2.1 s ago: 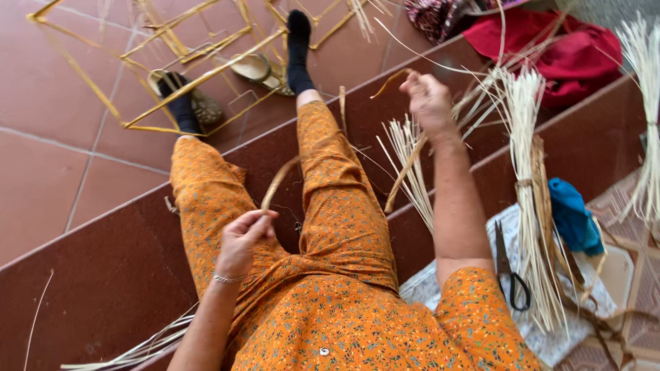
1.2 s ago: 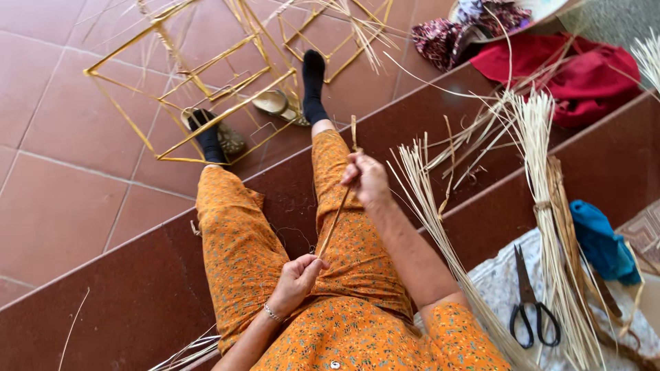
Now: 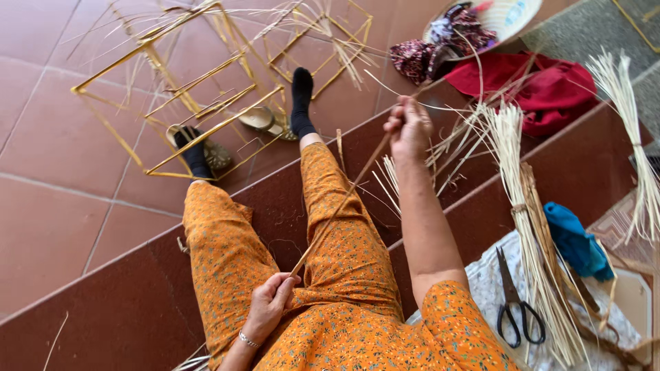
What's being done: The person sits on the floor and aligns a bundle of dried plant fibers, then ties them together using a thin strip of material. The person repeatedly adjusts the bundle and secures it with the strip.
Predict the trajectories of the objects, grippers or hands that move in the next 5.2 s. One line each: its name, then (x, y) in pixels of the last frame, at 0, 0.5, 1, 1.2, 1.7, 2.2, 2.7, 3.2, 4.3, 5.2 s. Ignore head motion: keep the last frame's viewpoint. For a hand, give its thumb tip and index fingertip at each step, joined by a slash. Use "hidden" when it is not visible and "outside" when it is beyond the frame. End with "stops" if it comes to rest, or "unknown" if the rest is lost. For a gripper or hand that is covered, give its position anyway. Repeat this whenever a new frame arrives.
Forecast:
yellow bamboo box frame: (180, 91) (180, 91) (168, 119) (151, 108) (115, 136) (154, 190) (183, 177) (198, 157) (184, 173) (160, 171)
long brown binding strip: (349, 191) (410, 180) (370, 220) (359, 202) (365, 201) (360, 168) (346, 173) (386, 211) (344, 266) (299, 249)
left hand: (291, 283)/(298, 284) (268, 184)/(266, 175) (259, 66)/(250, 62) (202, 51)/(194, 43) (106, 169)/(114, 152) (44, 294)/(96, 290) (129, 254)/(134, 246) (158, 243)/(160, 238) (178, 248)/(176, 238) (184, 248)/(186, 245)
right hand: (412, 99)/(404, 101) (436, 109)/(419, 109) (370, 180)/(356, 182) (365, 184)/(352, 187) (371, 154)/(361, 154) (374, 106)/(363, 107) (357, 123)/(349, 128) (434, 178)/(425, 172) (275, 256)/(275, 257) (211, 246)/(211, 246)

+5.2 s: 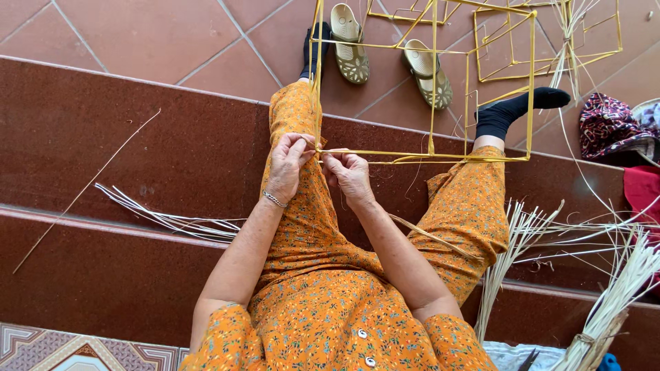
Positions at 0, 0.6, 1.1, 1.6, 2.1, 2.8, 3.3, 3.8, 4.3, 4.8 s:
yellow bamboo box frame: (423, 72) (420, 70) (423, 72) (412, 78) (413, 75) (419, 91) (388, 97) (394, 104) (412, 101) (442, 106)
long brown binding strip: (397, 220) (357, 212) (374, 77) (336, 142) (346, 150) (339, 150) (336, 184) (344, 188) (352, 189) (350, 175)
long pale bamboo stick: hidden hidden hidden hidden hidden hidden hidden hidden (509, 294) (552, 265)
left hand: (305, 140)/(308, 139) (317, 154)/(315, 145) (320, 159)/(323, 147) (321, 160)/(324, 155) (320, 164)/(316, 144) (324, 165)/(322, 164) (308, 167)/(302, 169) (302, 151)/(296, 153) (310, 156)/(308, 146) (329, 159)/(332, 139)
right hand: (327, 156)/(325, 156) (325, 193)/(323, 199) (401, 45)/(363, 56) (333, 181)/(337, 161) (383, 136)/(368, 154) (337, 184)/(340, 164) (315, 203)/(317, 201) (487, 297)/(499, 297) (512, 311)/(515, 314) (534, 311)/(535, 313)

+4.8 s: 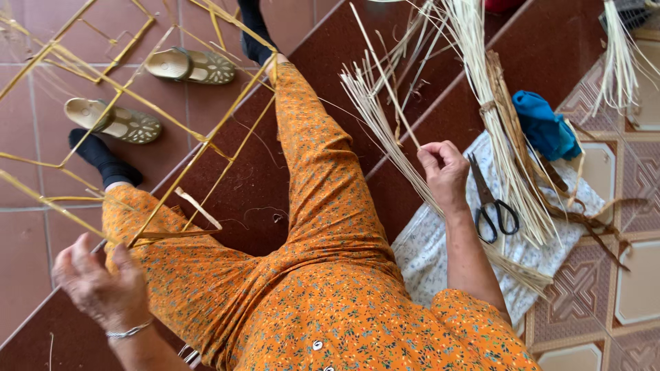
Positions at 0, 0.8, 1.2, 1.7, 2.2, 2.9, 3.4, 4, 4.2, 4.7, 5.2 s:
yellow bamboo box frame: (129, 113) (87, 115) (87, 115) (87, 115) (93, 97) (104, 93) (109, 90) (105, 100) (109, 100) (103, 99) (99, 93)
long brown binding strip: (204, 222) (204, 222) (204, 222) (204, 222) (133, 209) (114, 180) (166, 210) (170, 221) (167, 218) (183, 207) (196, 206)
long pale bamboo stick: (397, 103) (33, 263) outside (41, 222) (73, 201) (95, 196) (113, 183) (72, 199) (69, 197) (82, 203) (69, 202)
left hand: (124, 244)/(95, 235) (6, 276)/(15, 257) outside outside/(10, 220) (113, 200)/(119, 202) (145, 208)/(143, 202) (154, 211)/(152, 211) (138, 213)/(148, 210) (142, 210)/(153, 211) (161, 223)/(153, 211) (168, 218)/(152, 211)
right hand: (419, 152)/(421, 153) (257, 221)/(249, 223) (196, 194)/(187, 196) (205, 223)/(207, 227) (121, 204)/(139, 217) (91, 149)/(123, 178) (172, 219)/(172, 216) (172, 242)/(182, 236) (163, 249)/(167, 249) (180, 206)/(194, 215) (176, 190)/(189, 210)

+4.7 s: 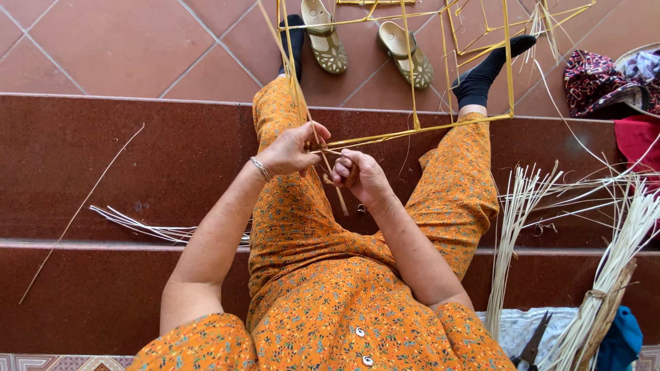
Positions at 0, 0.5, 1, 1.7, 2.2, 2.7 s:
long brown binding strip: (335, 154) (344, 161) (356, 94) (337, 148) (367, 101) (345, 141)
long pale bamboo stick: (297, 93) (288, 84) (317, 85) (297, 89) (331, 85) (312, 74)
left hand: (321, 151)/(325, 139) (323, 151)/(321, 138) (325, 150)/(326, 145) (325, 153)/(323, 127) (326, 152)/(329, 145) (322, 158)/(324, 155)
right hand: (343, 152)/(348, 166) (359, 141)/(355, 161) (394, 66)/(369, 73) (351, 150)/(345, 161) (391, 79)/(365, 89) (334, 175)/(337, 160)

